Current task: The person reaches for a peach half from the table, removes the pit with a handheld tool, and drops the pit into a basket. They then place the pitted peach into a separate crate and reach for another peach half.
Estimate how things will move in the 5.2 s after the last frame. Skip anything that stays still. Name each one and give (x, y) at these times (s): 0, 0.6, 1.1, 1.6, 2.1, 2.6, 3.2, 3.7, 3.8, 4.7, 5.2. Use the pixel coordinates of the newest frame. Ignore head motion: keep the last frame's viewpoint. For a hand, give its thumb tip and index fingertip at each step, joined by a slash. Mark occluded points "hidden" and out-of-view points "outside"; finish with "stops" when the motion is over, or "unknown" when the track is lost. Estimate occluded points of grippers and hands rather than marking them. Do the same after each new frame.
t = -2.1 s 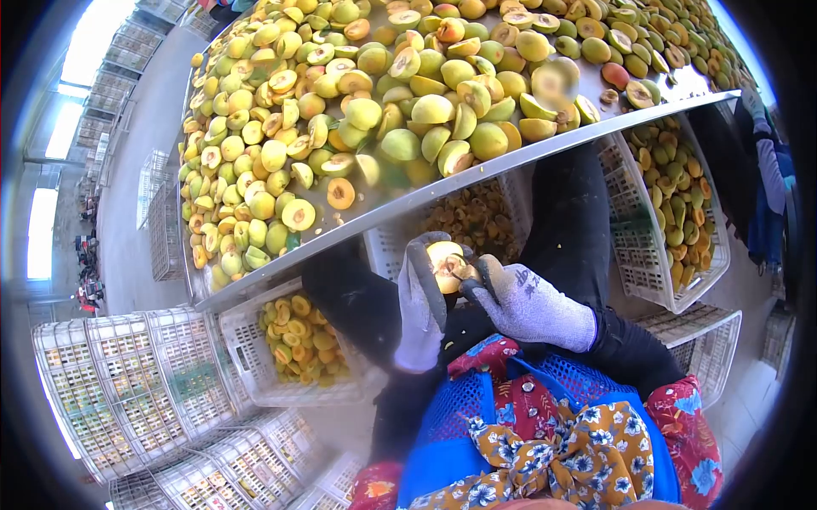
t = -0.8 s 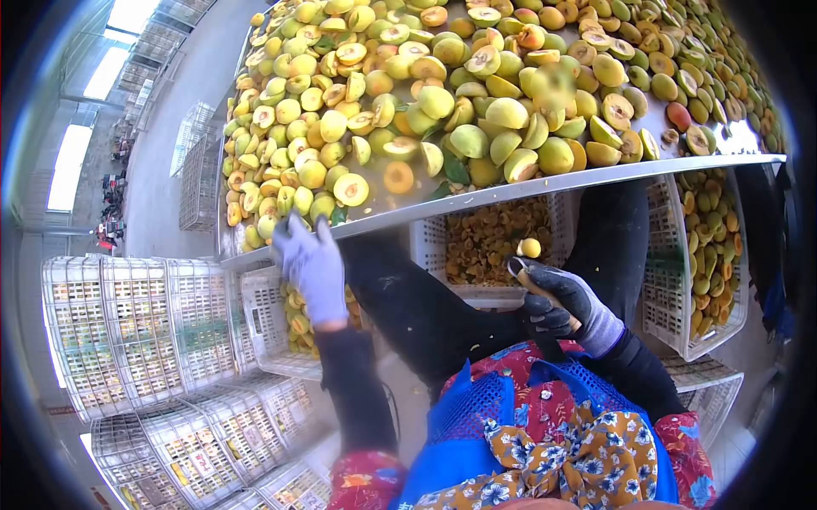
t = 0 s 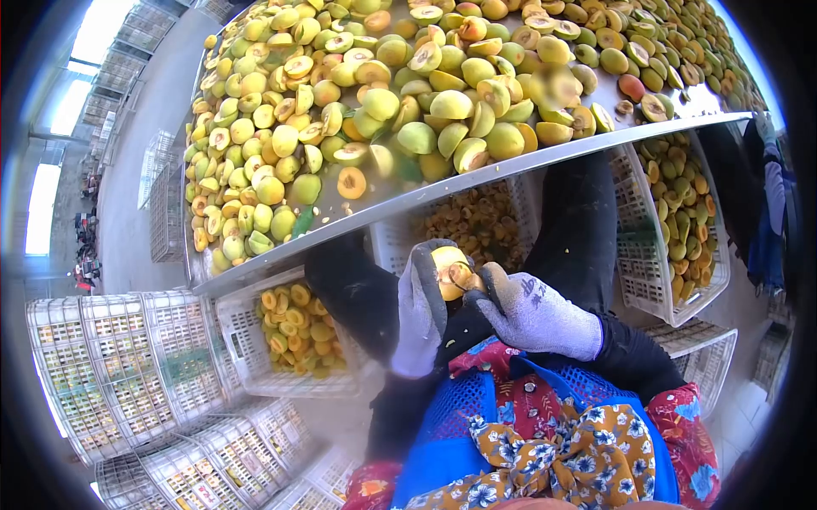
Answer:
wooden-handled pitting tool: (475, 280) (486, 288) (505, 303) (512, 266) (480, 255) (480, 286) (518, 284) (509, 280) (508, 276) (482, 292) (489, 298)
pale yellow peach half: (449, 272) (464, 275) (475, 273) hidden hidden hidden hidden hidden hidden hidden hidden
orange-fleshed peach half: (351, 182) (351, 182) (351, 182) (351, 182) (395, 202) (468, 273) (404, 280) hidden hidden hidden hidden
yellow-green peach half: (351, 154) (351, 154) (351, 154) (351, 154) (351, 154) (351, 154) (351, 154) (354, 154) (352, 159) (469, 275) (471, 275)
left hand: (419, 251)/(449, 249) (442, 267)/(454, 258) (449, 264)/(475, 253) (277, 278)/(250, 279) (400, 192)/(395, 183) (444, 257)/(464, 255) (378, 266)/(389, 257) (355, 159)/(333, 151) (353, 163)/(334, 156) (434, 255)/(462, 256) (441, 261)/(461, 259)
right hand: (476, 304)/(488, 284) (481, 298)/(488, 323) (497, 277)/(507, 312) (509, 241)/(502, 266) (482, 269)/(483, 276) (478, 311)/(488, 291) (513, 258)/(510, 293) (502, 255)/(499, 289) (499, 259)/(499, 289) (483, 314)/(499, 296) (487, 298)/(491, 327)

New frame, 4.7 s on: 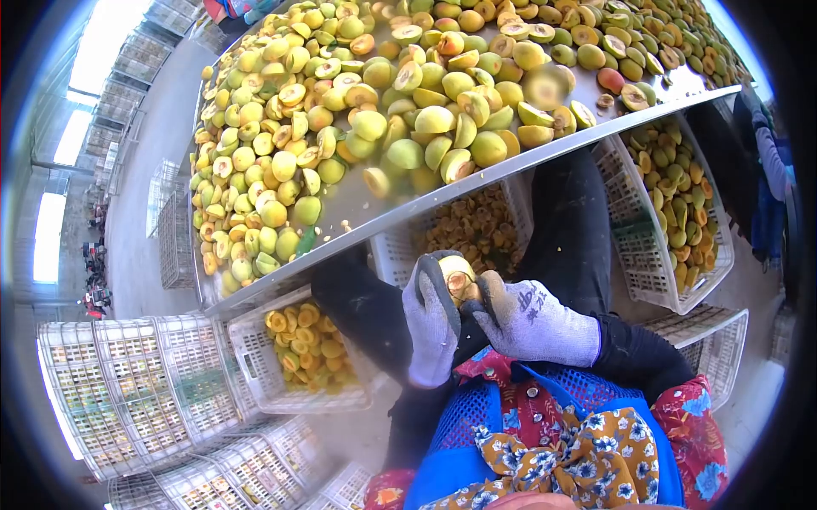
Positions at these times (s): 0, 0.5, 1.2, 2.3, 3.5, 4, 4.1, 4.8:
wooden-handled pitting tool: (471, 292) (477, 297) (513, 284) (470, 270) (498, 307) (493, 283) (493, 282) (422, 208)
yellow-green peach half: (456, 277) (459, 277) (348, 284) hidden hidden hidden hidden hidden
yellow peach half: (377, 181) (377, 181) (377, 181) (451, 263) (473, 280) hidden hidden hidden
large yellow-green peach half: (369, 125) (369, 125) (369, 125) (369, 125) (369, 125) (369, 125) (369, 125) (401, 209)
left hand: (423, 261)/(452, 261) (430, 266)/(451, 264) (343, 283)/(334, 279) (410, 245)/(446, 241) (473, 278)/(481, 265) (300, 246)/(273, 233) (343, 160)/(325, 131) (354, 193)/(389, 181)
right hand: (474, 313)/(488, 295) (474, 296)/(482, 325) (508, 258)/(501, 291) (470, 289)/(480, 273) (485, 283)/(486, 313) (483, 264)/(479, 292) (481, 259)/(476, 291) (423, 229)/(434, 213)

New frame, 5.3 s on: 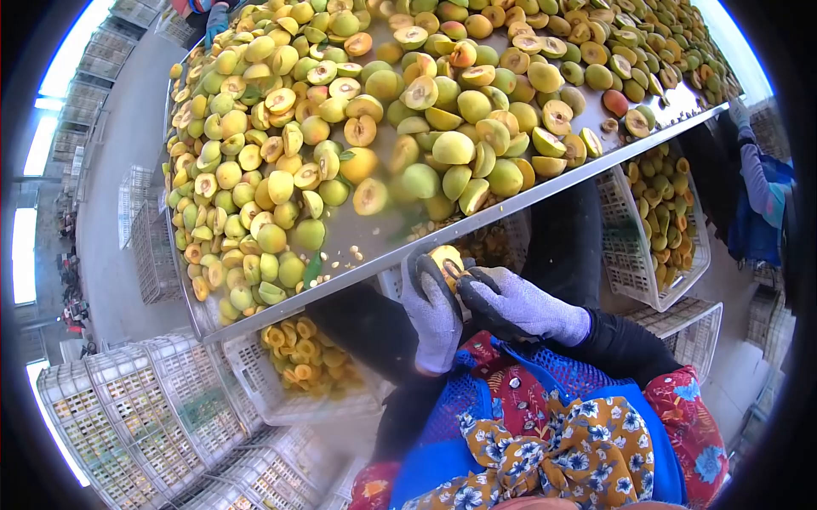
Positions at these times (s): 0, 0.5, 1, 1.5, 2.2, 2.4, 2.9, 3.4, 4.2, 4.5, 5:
wooden-handled pitting tool: (465, 278) (463, 296) (488, 294) (500, 275) (516, 288) (531, 304) (527, 312) (514, 301) (473, 284) (484, 287) (503, 303)
large yellow-green peach half: (446, 265) (448, 280) (471, 279) (482, 262) (485, 271) (493, 276) (406, 292) hidden hidden hidden hidden
golden peach half: (370, 196) (370, 196) (370, 196) (370, 196) (370, 196) (370, 196) (370, 196) (374, 196) (458, 275) (469, 273) (488, 274)
left hand: (419, 261)/(434, 250) (418, 271)/(435, 262) (445, 271)/(460, 264) (454, 254)/(468, 247) (465, 263)/(474, 257) (474, 257)/(489, 255) (372, 285)/(394, 273) (374, 194)/(352, 188) (441, 261)/(442, 253) (448, 268)/(453, 258) (478, 271)/(475, 261)
right hand: (463, 293)/(460, 301) (459, 312)/(471, 302) (484, 306)/(492, 305) (499, 289)/(510, 282) (510, 286)/(506, 314) (518, 274)/(530, 308) (517, 281)/(513, 317) (500, 283)/(498, 308) (485, 315)/(469, 290) (492, 324)/(479, 299) (515, 312)/(505, 317)

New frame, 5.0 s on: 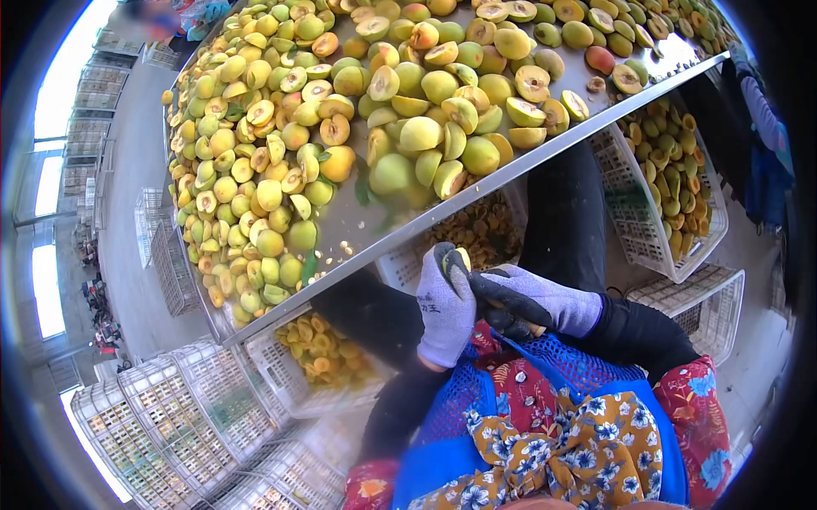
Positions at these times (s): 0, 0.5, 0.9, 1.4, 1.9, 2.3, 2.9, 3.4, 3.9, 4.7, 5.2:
wooden-handled pitting tool: (479, 290) (499, 306) (496, 304) (495, 281) (472, 255) (461, 270) (476, 283) (500, 300) (515, 280) (473, 270) (467, 273)
golden peach half: (461, 260) (480, 275) (473, 267) hidden hidden hidden hidden hidden hidden hidden hidden
large green peach half: (391, 175) (391, 175) (391, 175) (391, 175) (408, 226) (441, 261) (450, 259) (476, 267) (373, 294) hidden hidden
green peach half: hidden hidden hidden hidden (379, 186) (379, 186) (379, 186) (379, 186) (379, 186) (396, 234) (442, 271)
left hand: (449, 258)/(448, 247) (459, 256)/(477, 258) (446, 255)/(470, 245) (342, 238)/(318, 210) (399, 236)/(402, 210) (404, 249)/(433, 241) (430, 257)/(436, 243) (462, 261)/(468, 252) (358, 288)/(357, 281) (348, 221)/(392, 209) (406, 248)/(443, 241)
right hand: (481, 301)/(478, 305) (483, 283)/(491, 313) (483, 277)/(486, 310) (482, 255)/(479, 282) (468, 270)/(478, 277) (462, 295)/(476, 274) (473, 312)/(472, 317) (487, 274)/(499, 305) (506, 252)/(506, 285) (477, 289)/(484, 284) (470, 297)/(483, 280)

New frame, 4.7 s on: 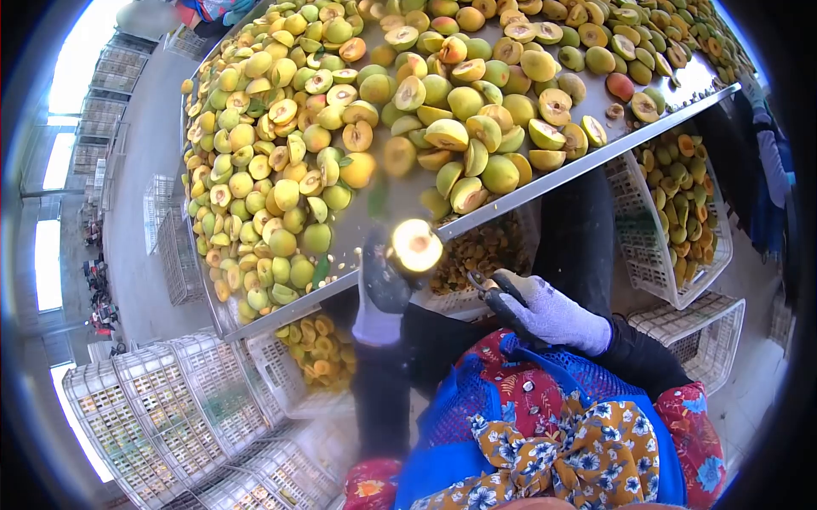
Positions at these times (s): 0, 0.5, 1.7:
wooden-handled pitting tool: (488, 286) (482, 289) (530, 293)
green peach half: (415, 245) (458, 285) (365, 315)
left hand: (368, 228)/(412, 220) (425, 260)/(461, 255) (355, 307)/(334, 297)
right hand: (491, 305)/(497, 300) (483, 312)/(496, 296) (526, 270)/(508, 297)

